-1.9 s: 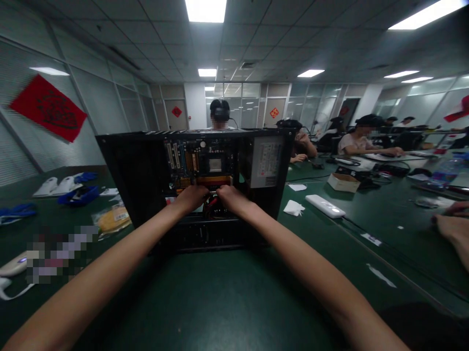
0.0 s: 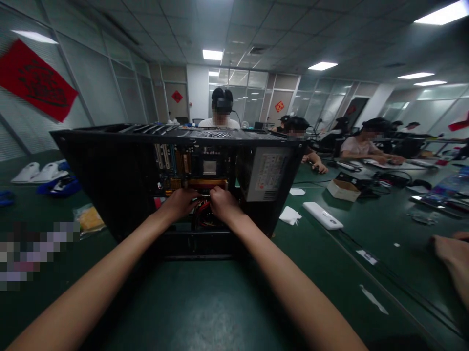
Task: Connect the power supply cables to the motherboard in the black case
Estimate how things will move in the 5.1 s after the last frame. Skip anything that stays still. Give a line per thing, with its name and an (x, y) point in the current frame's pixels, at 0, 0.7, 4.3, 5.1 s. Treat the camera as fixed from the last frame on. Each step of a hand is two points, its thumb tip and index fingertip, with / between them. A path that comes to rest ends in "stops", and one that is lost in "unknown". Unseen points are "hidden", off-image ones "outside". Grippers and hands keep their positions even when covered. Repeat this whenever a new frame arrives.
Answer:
multicolored power supply cable bundle: (204, 208) (204, 206) (203, 224) (206, 207)
left hand: (198, 202)/(203, 199) (199, 201)/(204, 198) outside (202, 211)/(201, 210)
right hand: (214, 200)/(211, 198) (215, 200)/(213, 199) outside (211, 204)/(212, 209)

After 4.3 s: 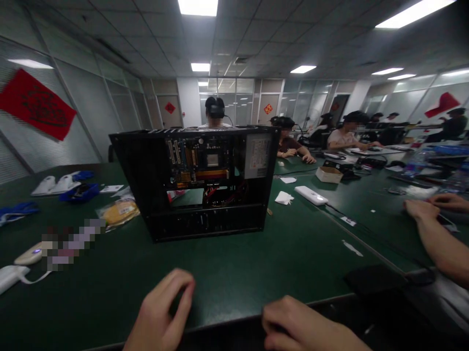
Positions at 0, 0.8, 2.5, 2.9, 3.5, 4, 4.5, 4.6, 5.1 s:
multicolored power supply cable bundle: (214, 195) (213, 190) (219, 200) (214, 197) (204, 190) (215, 183) (220, 189) (224, 189) (234, 194)
left hand: (191, 288)/(203, 280) (210, 196)/(209, 194) (214, 212)/(215, 213) (220, 198)/(225, 197) (211, 168)/(208, 181) (199, 186)/(201, 194) (191, 189)/(205, 181) (198, 195)/(212, 180) (214, 181)/(218, 177)
right hand: (263, 345)/(267, 344) (217, 189)/(218, 194) unknown

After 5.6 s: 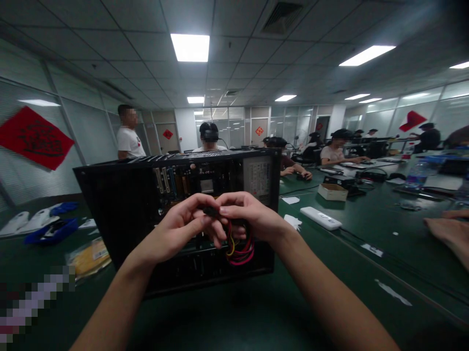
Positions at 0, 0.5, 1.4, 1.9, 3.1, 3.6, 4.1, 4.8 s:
multicolored power supply cable bundle: (238, 244) (229, 240) (211, 225) (204, 230) (208, 228) (210, 228) (208, 226) (205, 226)
left hand: (212, 219)/(221, 211) (209, 211)/(216, 204) (201, 207)/(206, 199) (199, 217)/(206, 215) (202, 222)/(206, 220) stops
right hand: (219, 213)/(213, 213) (211, 203)/(215, 202) (223, 206)/(213, 195) (217, 224)/(203, 220) (222, 228)/(220, 225) (223, 229)/(220, 226) (218, 222)/(215, 222) (211, 218)/(210, 219)

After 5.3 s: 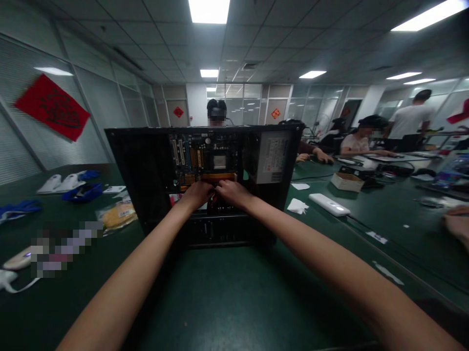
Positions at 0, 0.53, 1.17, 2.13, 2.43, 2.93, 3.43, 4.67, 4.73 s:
smartphone in a green case: (69, 247) (69, 247) (85, 233) hidden hidden (80, 241) (77, 248) stops
left hand: (212, 193)/(213, 194) (212, 193)/(215, 195) (89, 225)/(93, 223) unknown

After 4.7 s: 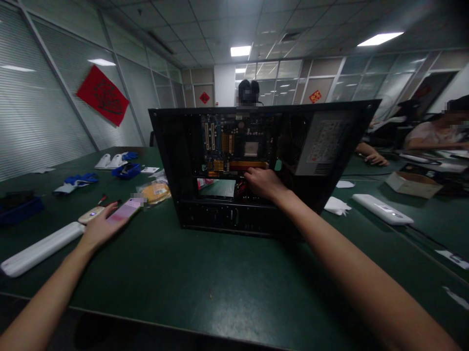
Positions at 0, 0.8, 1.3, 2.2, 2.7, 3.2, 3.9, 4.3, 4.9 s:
multicolored power supply cable bundle: (242, 186) (242, 187) (241, 190) (250, 189) (244, 195) (244, 196) (242, 182) (239, 177) (244, 174)
left hand: (128, 215)/(117, 204) (137, 208)/(119, 202) (154, 226)/(155, 220) (248, 183)/(238, 193) (241, 187)/(239, 193) (244, 188)/(243, 196) (237, 175)/(245, 169) (229, 161)/(232, 160) (231, 155)/(234, 155)
right hand: (249, 180)/(247, 179) (252, 183)/(241, 176) (239, 189)/(235, 191) (259, 177)/(249, 176) (253, 198)/(247, 197) (250, 204)/(249, 207) (246, 176)/(244, 172) (246, 174)/(237, 160) (255, 169)/(245, 151)

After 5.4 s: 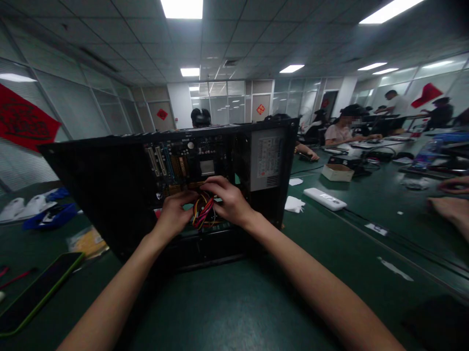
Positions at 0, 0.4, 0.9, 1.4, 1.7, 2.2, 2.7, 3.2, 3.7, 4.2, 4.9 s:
right hand: (210, 197)/(197, 189) (217, 208)/(212, 207) (220, 209)/(214, 206) (221, 208)/(216, 205) (219, 206)/(216, 202) (214, 205)/(211, 203) (214, 204)/(210, 202) (213, 202)/(211, 200) (212, 202)/(211, 200) (212, 200)/(210, 199) (223, 195)/(216, 194)

